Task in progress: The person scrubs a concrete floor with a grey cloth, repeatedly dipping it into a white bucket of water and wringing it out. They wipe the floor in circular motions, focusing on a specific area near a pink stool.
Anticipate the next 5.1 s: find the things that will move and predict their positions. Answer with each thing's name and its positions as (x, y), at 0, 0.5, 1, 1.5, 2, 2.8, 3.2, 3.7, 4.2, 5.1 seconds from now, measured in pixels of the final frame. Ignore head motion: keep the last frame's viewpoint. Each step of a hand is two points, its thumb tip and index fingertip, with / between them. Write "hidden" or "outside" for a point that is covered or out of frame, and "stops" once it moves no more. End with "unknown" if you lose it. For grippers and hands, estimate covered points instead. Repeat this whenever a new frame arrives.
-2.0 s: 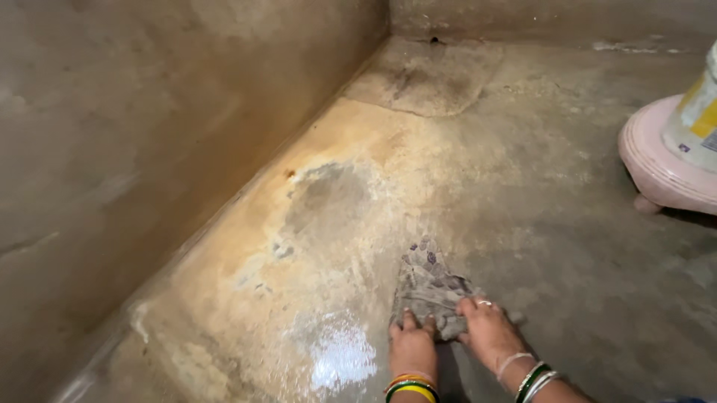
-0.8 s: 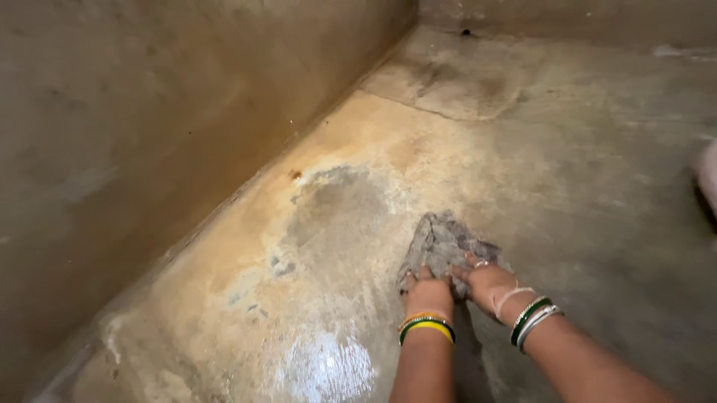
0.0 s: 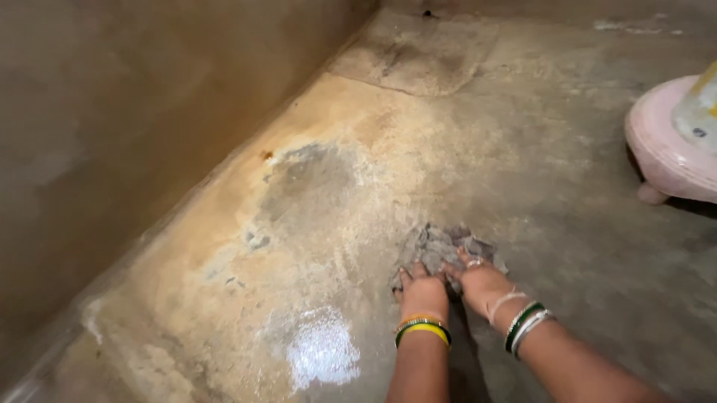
grey floor cloth: (444, 253) (425, 181) (445, 263) (454, 280) (436, 184) (447, 295) (412, 252) (378, 186) (391, 285) (360, 202)
left hand: (438, 288)/(444, 272) (422, 208)/(421, 201) (443, 309)/(448, 293) (452, 317)/(453, 308) (433, 213)/(439, 204) (445, 344)/(444, 323) (414, 291)/(412, 268) (375, 205)/(371, 200) (392, 325)/(397, 314) (365, 221)/(365, 216)
right hand: (474, 285)/(443, 264) (455, 209)/(430, 193) (478, 304)/(451, 287) (478, 319)/(454, 301) (461, 210)/(440, 199) (480, 349)/(450, 320) (434, 279)/(413, 263) (394, 210)/(378, 197) (415, 323)/(396, 307) (372, 217)/(377, 201)

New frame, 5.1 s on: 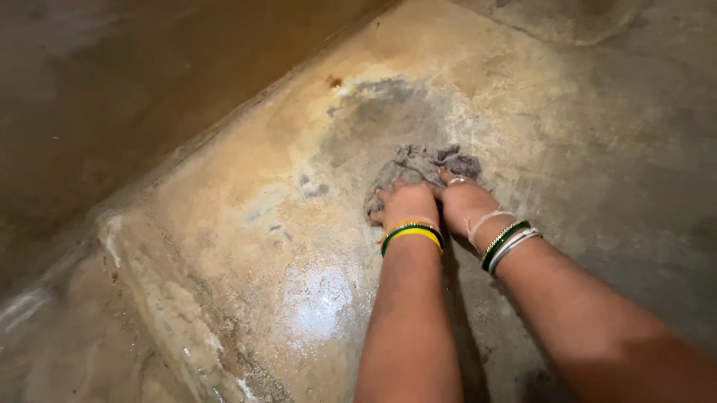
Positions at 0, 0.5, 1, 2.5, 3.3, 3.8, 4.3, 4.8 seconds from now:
grey floor cloth: (420, 171) (451, 252) (495, 302) (536, 312) (514, 189) (569, 297) (589, 297) (588, 188)
left hand: (426, 198)/(423, 191) (458, 325)/(455, 286) (498, 361)/(492, 341) (538, 372)/(532, 352) (517, 223)/(509, 214) (571, 365)/(564, 339) (584, 347)/(581, 326) (587, 218)/(572, 208)
right hand: (433, 194)/(439, 174) (484, 313)/(457, 286) (516, 359)/(496, 323) (568, 381)/(533, 341) (546, 232)/(516, 209) (579, 361)/(555, 332) (611, 358)/(584, 313) (614, 238)/(583, 209)

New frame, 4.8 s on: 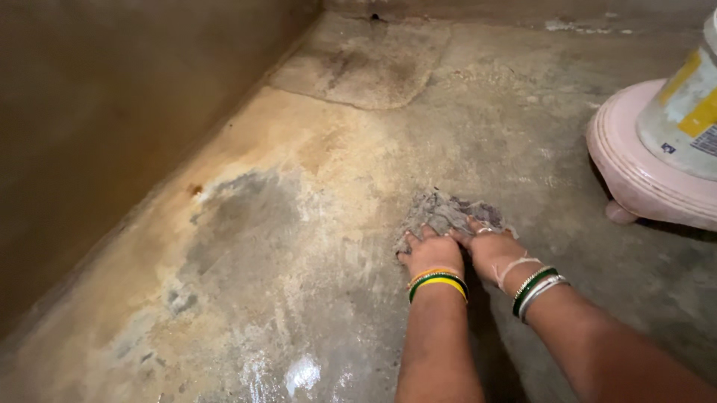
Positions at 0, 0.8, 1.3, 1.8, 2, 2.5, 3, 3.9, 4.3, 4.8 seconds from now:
grey floor cloth: (446, 216) (505, 306) (508, 221) (518, 236) (536, 289) (544, 281) (533, 217) (506, 273) (486, 221) (497, 256)
left hand: (449, 243)/(440, 235) (517, 363)/(505, 346) (511, 256)/(506, 244) (518, 287)/(517, 266) (542, 349)/(537, 325) (543, 331)/(545, 302) (538, 271)/(533, 231) (502, 332)/(500, 294) (485, 251)/(482, 236) (497, 317)/(494, 290)
right hand: (477, 253)/(452, 233) (554, 378)/(510, 340) (556, 270)/(511, 236) (567, 299)/(518, 268) (605, 379)/(542, 330) (608, 362)/(544, 305) (564, 280)/(536, 229) (536, 342)/(494, 290) (517, 272)/(484, 230) (533, 333)/(494, 285)

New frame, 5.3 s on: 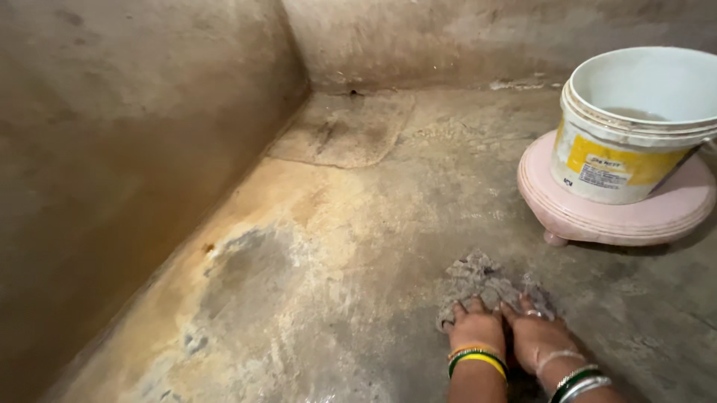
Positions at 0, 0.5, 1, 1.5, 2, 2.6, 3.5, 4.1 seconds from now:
grey floor cloth: (487, 289) (478, 237) (512, 303) (509, 283) (516, 253) (559, 302) (548, 287) (529, 268)
left hand: (495, 326)/(496, 310) (484, 270)/(484, 250) (520, 350)/(519, 330) (516, 316)/(513, 302) (525, 293)/(519, 271) (564, 342)/(562, 326) (549, 331)/(548, 312) (529, 302)/(527, 285)
right hand: (525, 336)/(500, 303) (515, 277)/(485, 249) (536, 361)/(518, 328) (540, 323)/(520, 292) (551, 300)/(522, 263) (604, 372)/(573, 320) (568, 344)/(549, 305) (541, 294)/(528, 274)

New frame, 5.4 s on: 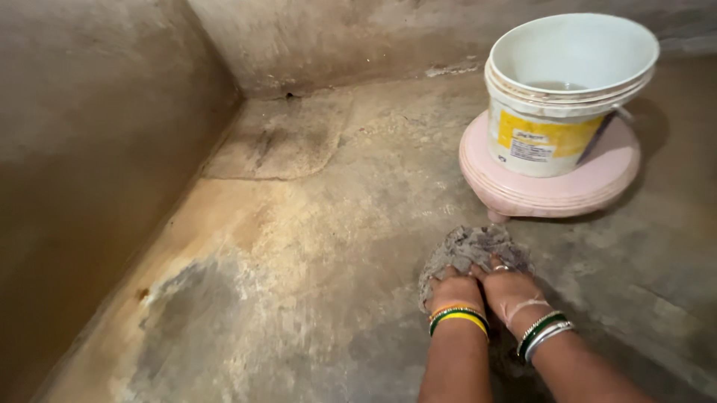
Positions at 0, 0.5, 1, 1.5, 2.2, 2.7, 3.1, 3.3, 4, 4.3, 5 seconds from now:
grey floor cloth: (472, 254) (451, 221) (442, 293) hidden hidden hidden hidden hidden hidden hidden hidden
left hand: (475, 295)/(472, 277) (458, 257)/(454, 235) (418, 284)/(417, 259) unknown
right hand: (488, 285)/(471, 265) (474, 251)/(455, 229) (434, 275)/(428, 255) outside unknown

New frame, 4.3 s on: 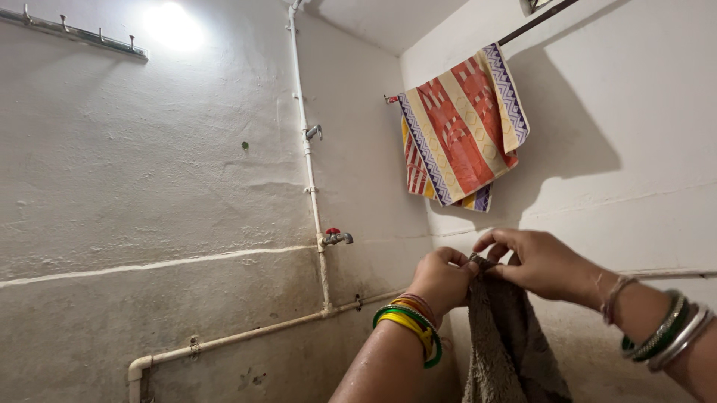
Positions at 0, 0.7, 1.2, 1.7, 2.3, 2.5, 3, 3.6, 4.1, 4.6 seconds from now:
grey floor cloth: (507, 339) (483, 352) (492, 348) (503, 355) (484, 354) (462, 364) (449, 376) (455, 381) (444, 382) (435, 381)
left hand: (478, 264)/(473, 269) (427, 267)/(416, 270) (409, 310)/(411, 300) (473, 294)/(464, 303) (460, 273)/(446, 271) (440, 274)/(430, 272) (414, 282)/(406, 279) (370, 293)/(369, 285) (349, 308)/(353, 300) (334, 312)/(337, 304)
right hand: (487, 273)/(478, 250) (542, 332)/(534, 323) (514, 250)/(516, 252) (473, 272)/(472, 276) (494, 372)/(484, 359) outside outside (505, 318)/(504, 323) (502, 312)/(505, 320) (494, 310)/(497, 319)

